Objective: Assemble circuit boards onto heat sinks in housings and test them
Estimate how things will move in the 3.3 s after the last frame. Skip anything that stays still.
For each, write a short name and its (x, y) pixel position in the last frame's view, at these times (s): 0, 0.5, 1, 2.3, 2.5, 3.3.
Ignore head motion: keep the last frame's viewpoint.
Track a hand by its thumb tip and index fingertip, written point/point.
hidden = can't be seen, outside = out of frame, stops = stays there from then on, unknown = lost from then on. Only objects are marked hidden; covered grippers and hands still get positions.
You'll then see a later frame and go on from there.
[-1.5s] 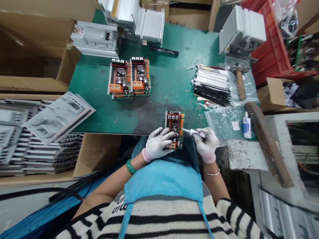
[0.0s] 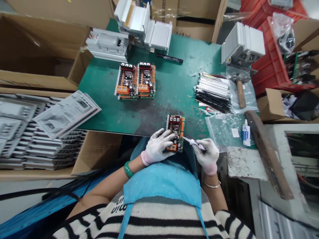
small white glue tube: (196, 144) (203, 126) (203, 126) (181, 118) (179, 119) (189, 132)
circuit board with orange terminals: (175, 133) (177, 92) (174, 90) stops
circuit board with orange terminals: (146, 78) (146, 78) (145, 79) (174, 134) stops
left hand: (176, 152)/(173, 146) (176, 107)/(181, 93) (145, 94)/(144, 84) (175, 151)/(173, 135) stops
right hand: (193, 145)/(195, 144) (204, 127)/(203, 125) (204, 127)/(204, 124) (177, 117)/(178, 116) (176, 118)/(175, 117) (185, 131)/(184, 130)

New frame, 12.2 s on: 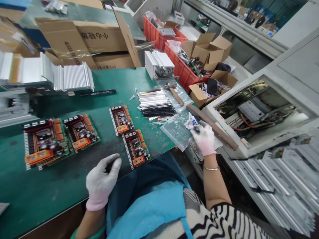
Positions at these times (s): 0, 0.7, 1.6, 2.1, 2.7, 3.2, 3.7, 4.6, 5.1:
small white glue tube: (191, 124) (188, 131) (182, 132) (178, 134) (160, 142) (152, 160) (154, 152) (144, 169) (149, 168)
circuit board with orange terminals: (136, 147) (136, 147) (134, 154) (134, 154) (136, 161) (136, 161) stops
left hand: (118, 159)/(115, 156) (125, 162)/(124, 160) (145, 169)/(137, 163) (145, 169)/(138, 164) (152, 178)/(139, 165) (153, 175)/(137, 157) stops
right hand: (193, 129)/(194, 127) (184, 133)/(191, 129) (180, 137)/(188, 135) (180, 135)/(182, 133) (160, 143)/(162, 136) (154, 160)/(155, 156) (158, 159)/(162, 153) (145, 171)/(144, 168) (149, 169)/(150, 166)

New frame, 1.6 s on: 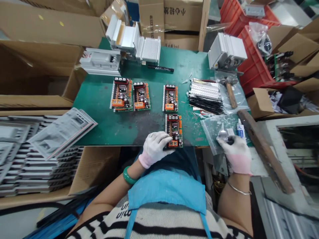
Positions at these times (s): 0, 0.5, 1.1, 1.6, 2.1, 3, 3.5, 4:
small white glue tube: (223, 133) (221, 133) (200, 132) (185, 143) (189, 138) (175, 147) (180, 148) (184, 156)
left hand: (176, 147)/(171, 139) (176, 147)/(171, 140) (178, 158)/(173, 141) (179, 156)/(173, 134) stops
right hand: (218, 137)/(225, 140) (222, 135)/(224, 135) (200, 133)/(202, 127) (188, 145)/(189, 141) (192, 145)/(196, 142) (177, 149)/(177, 146) (182, 150)/(182, 147) (187, 158)/(187, 155)

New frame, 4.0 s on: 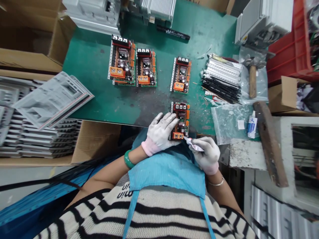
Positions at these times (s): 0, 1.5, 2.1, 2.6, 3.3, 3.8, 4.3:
small white glue tube: (194, 145) (206, 113) (205, 112) (204, 114) (204, 120) (205, 119) (204, 124)
left hand: (182, 141)/(179, 120) (179, 141)/(176, 136) stops
right hand: (191, 145)/(192, 143) (205, 115)/(206, 112) (204, 111)/(204, 110) (202, 113)/(202, 113) (203, 119)/(202, 119) (203, 118)/(203, 117) (202, 123)/(201, 123)

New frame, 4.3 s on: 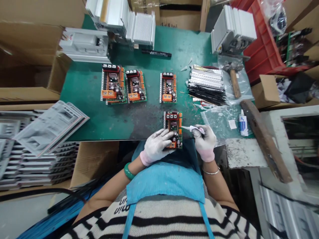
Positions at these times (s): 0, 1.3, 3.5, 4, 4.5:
small white glue tube: (196, 129) (195, 135) (201, 118) (196, 121) (183, 116)
circuit board with orange terminals: (173, 130) (173, 130) (167, 78) stops
circuit board with orange terminals: (135, 86) (135, 86) hidden (169, 132) (170, 133)
right hand: (194, 129)/(194, 129) (193, 134)/(193, 134) (202, 117)/(202, 114) (195, 118)/(196, 117) (180, 116)/(181, 114)

